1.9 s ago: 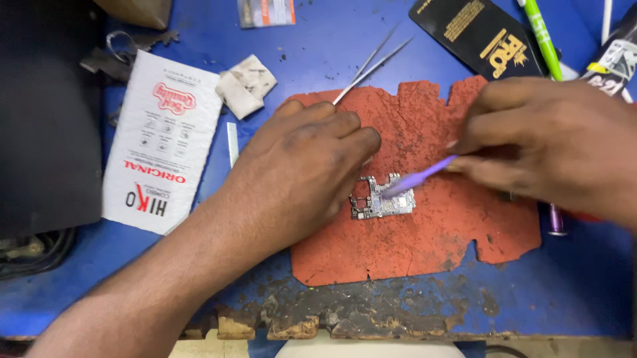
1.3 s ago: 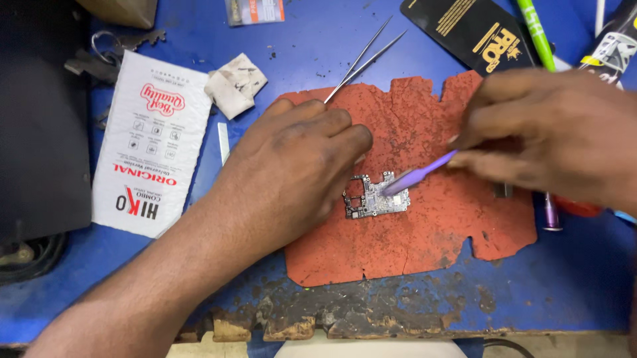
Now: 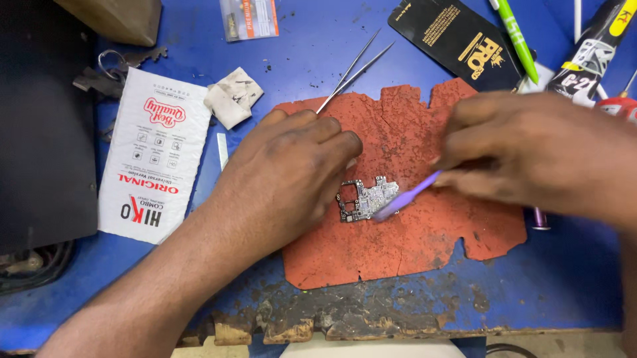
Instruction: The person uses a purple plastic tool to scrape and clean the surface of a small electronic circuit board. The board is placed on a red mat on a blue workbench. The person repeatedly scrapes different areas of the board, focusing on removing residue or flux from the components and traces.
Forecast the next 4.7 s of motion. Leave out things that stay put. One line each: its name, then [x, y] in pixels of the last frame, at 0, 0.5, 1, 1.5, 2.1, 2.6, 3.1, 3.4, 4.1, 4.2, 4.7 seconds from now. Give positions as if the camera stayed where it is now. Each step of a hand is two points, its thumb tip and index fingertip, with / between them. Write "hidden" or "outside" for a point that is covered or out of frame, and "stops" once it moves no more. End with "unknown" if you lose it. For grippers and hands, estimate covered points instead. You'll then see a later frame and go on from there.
purple plastic brush: [416, 190] [406, 187] [392, 183] [409, 179] [407, 172] [385, 192] [412, 172] [417, 171] [419, 182] [397, 194] [423, 186]
left hand: [341, 168]/[346, 159] [334, 155]/[334, 150] [332, 155]/[330, 153] [332, 157]/[335, 149] [333, 158]/[334, 152] [333, 159]/[337, 151] [333, 161]/[336, 152] [332, 159]/[337, 149] [334, 161]/[339, 153] [333, 160]/[337, 154] [327, 152]/[334, 141]
right hand: [447, 187]/[447, 167] [433, 195]/[436, 171] [430, 182]/[438, 162] [435, 186]/[429, 162] [438, 175]/[435, 158] [433, 189]/[426, 172] [441, 177]/[438, 160] [444, 177]/[440, 157] [448, 184]/[444, 165] [441, 193]/[435, 173] [447, 188]/[441, 167]

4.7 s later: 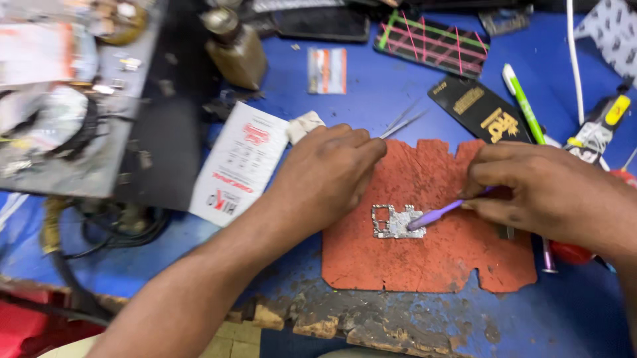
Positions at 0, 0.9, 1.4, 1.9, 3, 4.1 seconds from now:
purple plastic brush: [443, 211] [421, 198] [430, 198] [415, 204] [421, 202] [432, 198]
left hand: [366, 168]/[373, 159] [366, 163]/[373, 154] [365, 168]/[364, 165] [363, 169]/[363, 167] [390, 180]/[379, 169] [390, 167]/[394, 151]
right hand: [464, 214]/[460, 197] [456, 195]/[451, 184] [455, 204]/[453, 189] [447, 206]/[443, 188] [446, 207]/[443, 189] [458, 204]/[455, 189]

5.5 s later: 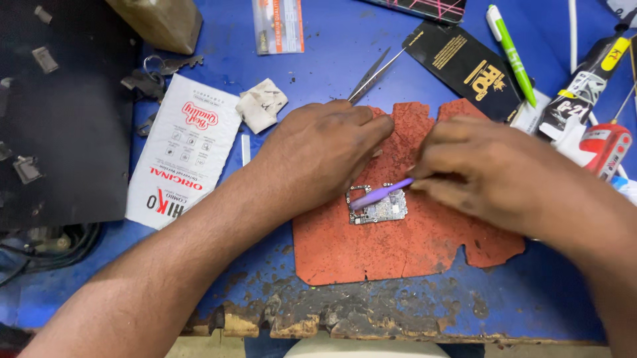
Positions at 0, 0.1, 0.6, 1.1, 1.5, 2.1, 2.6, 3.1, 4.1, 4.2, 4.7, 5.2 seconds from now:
purple plastic brush: [391, 188] [400, 187] [408, 184] [407, 192] [414, 188] [399, 198] [421, 190] [392, 202] [391, 204] [411, 198] [403, 186] [394, 188]
right hand: [434, 192]/[434, 175] [441, 189]/[439, 172] [438, 192]/[437, 173] [441, 191]/[437, 173] [443, 190]/[438, 173] [442, 197]/[437, 181] [448, 195]/[440, 177] [437, 203]/[432, 192] [438, 203]/[432, 188] [450, 196]/[443, 181] [437, 192]/[435, 175] [427, 192]/[411, 171]

